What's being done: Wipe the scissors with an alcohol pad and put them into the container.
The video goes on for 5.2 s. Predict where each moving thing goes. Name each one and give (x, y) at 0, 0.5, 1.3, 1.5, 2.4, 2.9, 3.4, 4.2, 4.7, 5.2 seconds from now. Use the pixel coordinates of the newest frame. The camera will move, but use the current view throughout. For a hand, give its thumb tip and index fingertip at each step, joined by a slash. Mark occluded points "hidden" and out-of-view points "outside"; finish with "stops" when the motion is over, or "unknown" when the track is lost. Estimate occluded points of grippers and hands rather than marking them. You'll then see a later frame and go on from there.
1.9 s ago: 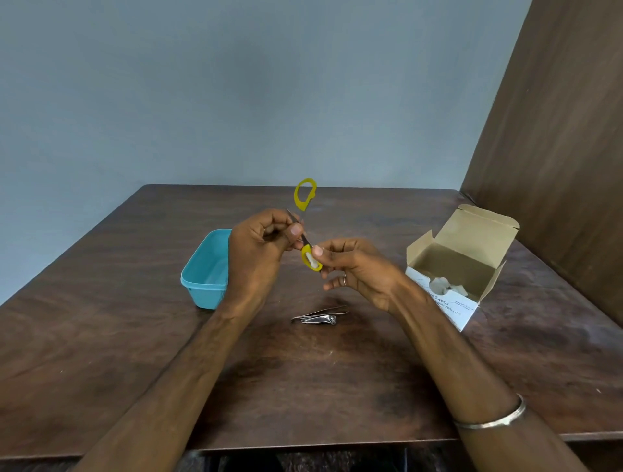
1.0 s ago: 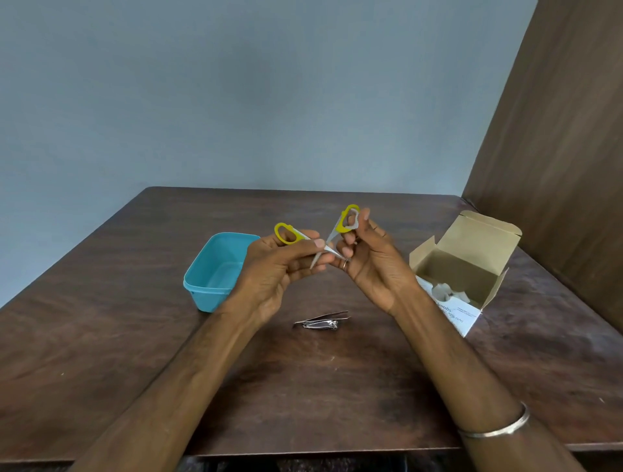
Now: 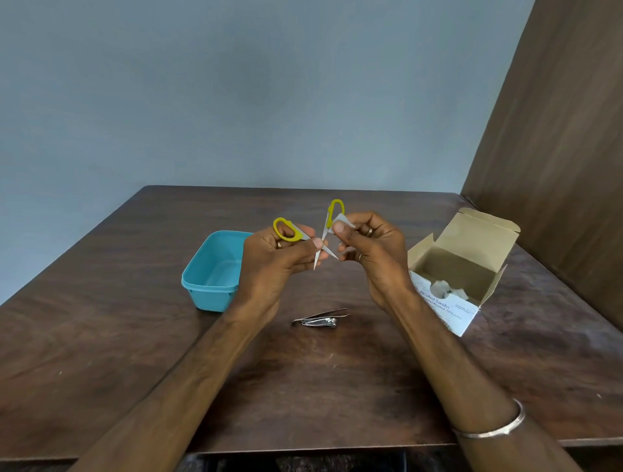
yellow-handled scissors: (316, 234) (318, 239) (317, 239) (318, 240) (324, 247) (311, 236) (314, 244) (251, 220) (244, 260) (241, 269)
white alcohol pad: (342, 222) (347, 223) (354, 231) (353, 234) (347, 227) (343, 223) (339, 227) (328, 247) stops
left hand: (320, 241)/(313, 234) (323, 248)/(317, 239) (310, 244)/(309, 227) (297, 243)/(304, 229) (289, 244)/(305, 235) (311, 248)/(298, 205) (319, 259)/(300, 207) (250, 237)/(247, 210) (237, 262)/(234, 251) (251, 236)/(254, 220)
right hand: (335, 227)/(342, 223) (338, 229)/(334, 215) (350, 222)/(346, 235) (343, 233)/(344, 237) (333, 238)/(335, 245) (341, 226)/(340, 225) (333, 230)/(334, 228) (320, 246)/(329, 249) stops

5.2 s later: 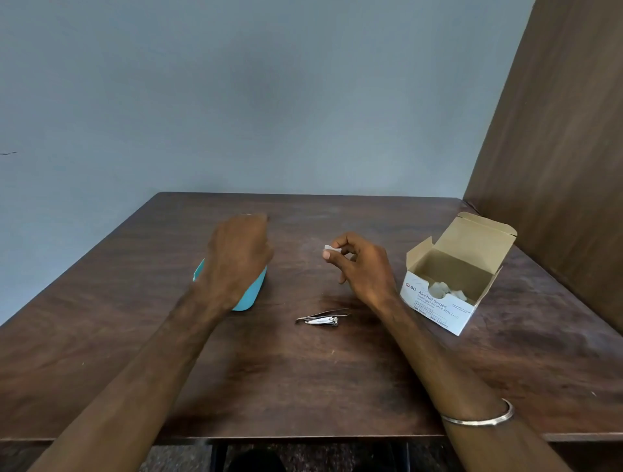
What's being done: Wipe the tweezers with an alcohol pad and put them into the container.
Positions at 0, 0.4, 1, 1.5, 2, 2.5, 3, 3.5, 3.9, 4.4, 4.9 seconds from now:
white alcohol pad: (332, 249) (337, 247) (338, 247) (341, 241) (334, 246) (326, 259) (329, 261) (331, 260) (340, 247) (330, 254) (330, 253)
metal tweezers: (323, 314) (323, 314) (335, 302) (315, 263) (312, 266) (314, 269) (315, 271) (323, 261) (325, 257) (326, 253) (330, 249)
left hand: (257, 239)/(260, 224) (332, 297)/(331, 299) (331, 293)/(331, 299) (314, 255)/(321, 254) (313, 255)/(323, 255) (313, 256)/(322, 262) (319, 260)/(326, 260) (317, 262)/(321, 254) (315, 266)/(321, 267) (315, 262)/(321, 262) (321, 267)/(326, 256)
right hand: (324, 250)/(332, 250) (329, 248)/(333, 248) (330, 248)/(333, 248) (341, 240)/(341, 234) (332, 247)/(338, 233) (329, 260)/(328, 247) (332, 261)/(329, 255) (330, 260)/(332, 244) (336, 252)/(351, 229) (326, 258)/(340, 233) (324, 260)/(344, 224)

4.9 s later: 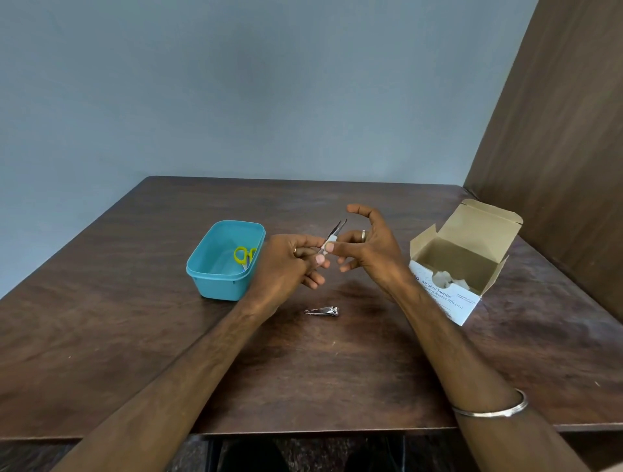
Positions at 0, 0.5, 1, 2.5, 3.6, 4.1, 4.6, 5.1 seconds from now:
white alcohol pad: (331, 241) (341, 231) (328, 243) (332, 233) (348, 218) (336, 223) (339, 232) (326, 243)
metal tweezers: (332, 236) (330, 239) (330, 237) (334, 224) (327, 235) (326, 234) (320, 226) (328, 225)
left hand: (321, 255)/(326, 244) (317, 254)/(324, 243) (322, 252)/(326, 245) (318, 239)/(326, 235) (313, 242)/(321, 234) (312, 243)/(321, 239) (308, 243)/(316, 234) (313, 247)/(325, 235)
right hand: (324, 248)/(345, 210) (336, 235)/(360, 203) (324, 248)/(341, 210) (327, 236)/(329, 238) (343, 220)/(343, 226) (347, 214)/(341, 227) (340, 230)/(347, 216) (326, 247)/(328, 235)

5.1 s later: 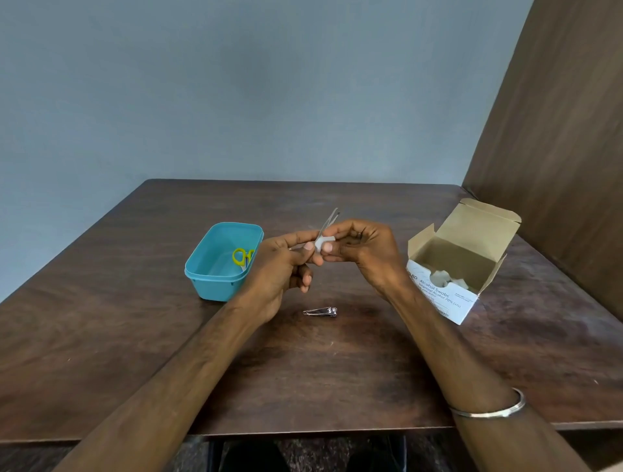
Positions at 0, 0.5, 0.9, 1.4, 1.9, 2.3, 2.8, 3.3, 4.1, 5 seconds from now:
white alcohol pad: (324, 243) (330, 238) (337, 233) (340, 232) (349, 223) (342, 223) (341, 223) (343, 224) (341, 226) (328, 236)
metal tweezers: (325, 226) (327, 239) (326, 242) (325, 245) (333, 240) (320, 232) (326, 242) (327, 241) (327, 241) (326, 231)
right hand: (324, 248)/(325, 236) (330, 237)/(335, 235) (335, 232)/(341, 229) (338, 231)/(344, 229) (348, 223)/(352, 218) (343, 223)/(348, 218) (341, 224)/(346, 219) (343, 221)/(347, 218) (339, 224)/(345, 219) (329, 234)/(340, 222)

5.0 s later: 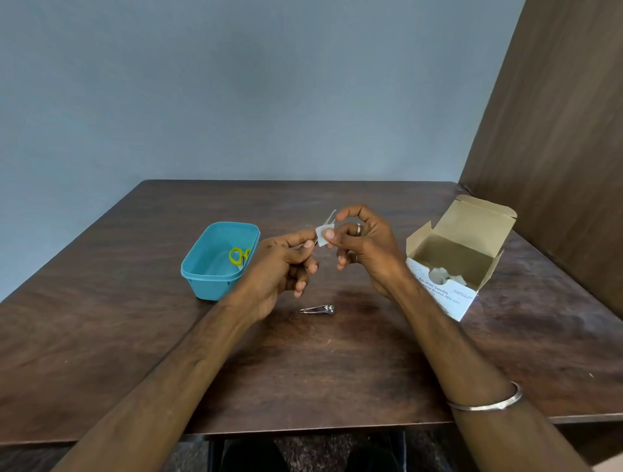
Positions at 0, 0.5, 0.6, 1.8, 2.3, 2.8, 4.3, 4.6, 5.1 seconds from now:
white alcohol pad: (324, 235) (318, 241) (319, 240) (341, 225) (328, 228) (324, 232) (314, 258) (315, 254) (314, 252)
metal tweezers: (322, 230) (325, 232) (326, 231) (329, 241) (317, 241) (321, 237) (302, 231) stops
left hand: (311, 246)/(326, 234) (317, 249)/(331, 242) (317, 250)/(332, 242) (325, 254)/(328, 238) (314, 245)/(321, 236) (320, 246)/(325, 232) (299, 229)/(307, 233) (302, 234)/(312, 230) (303, 236)/(313, 225)
right hand: (325, 233)/(336, 220) (317, 245)/(337, 225) (317, 245)/(336, 224) (339, 222)/(351, 207) (329, 225)/(331, 221) (325, 230)/(337, 226) (312, 259)/(310, 235) (313, 254)/(313, 241) (312, 250)/(313, 244)

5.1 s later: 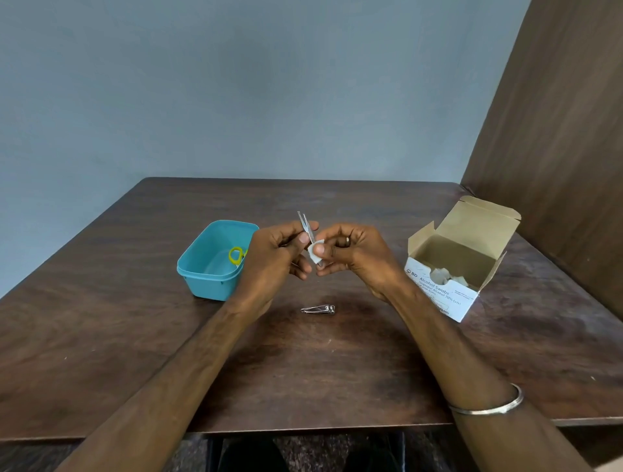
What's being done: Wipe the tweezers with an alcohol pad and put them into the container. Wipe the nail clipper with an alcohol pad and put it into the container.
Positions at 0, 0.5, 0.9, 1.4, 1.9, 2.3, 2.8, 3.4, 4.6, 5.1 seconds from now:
white alcohol pad: (315, 251) (316, 232) (320, 228) (317, 239) (316, 261) (323, 259) (324, 259) (324, 262) (334, 238) (329, 240)
metal tweezers: (309, 232) (318, 252) (320, 254) (318, 241) (307, 233) (298, 221) (234, 219) hidden hidden hidden
metal nail clipper: (318, 309) (318, 309) (318, 309) (318, 309) (318, 309) (318, 309) (318, 309) (318, 309) (325, 257) (312, 232)
left hand: (305, 235)/(314, 224) (310, 245)/(320, 255) (315, 241)/(319, 255) (326, 251)/(331, 233) (313, 228)/(315, 222) (302, 212)/(301, 210) (246, 210)/(240, 209) (234, 251)/(232, 251) (329, 262)/(326, 257) (313, 230)/(313, 231)
right hand: (313, 249)/(314, 243) (316, 226)/(315, 251) (319, 224)/(316, 244) (317, 238)/(315, 234) (313, 262)/(308, 234) (319, 255)/(318, 240) (319, 254)/(316, 243) (319, 257)/(317, 248) (331, 237)/(334, 224) (327, 240)/(330, 226)

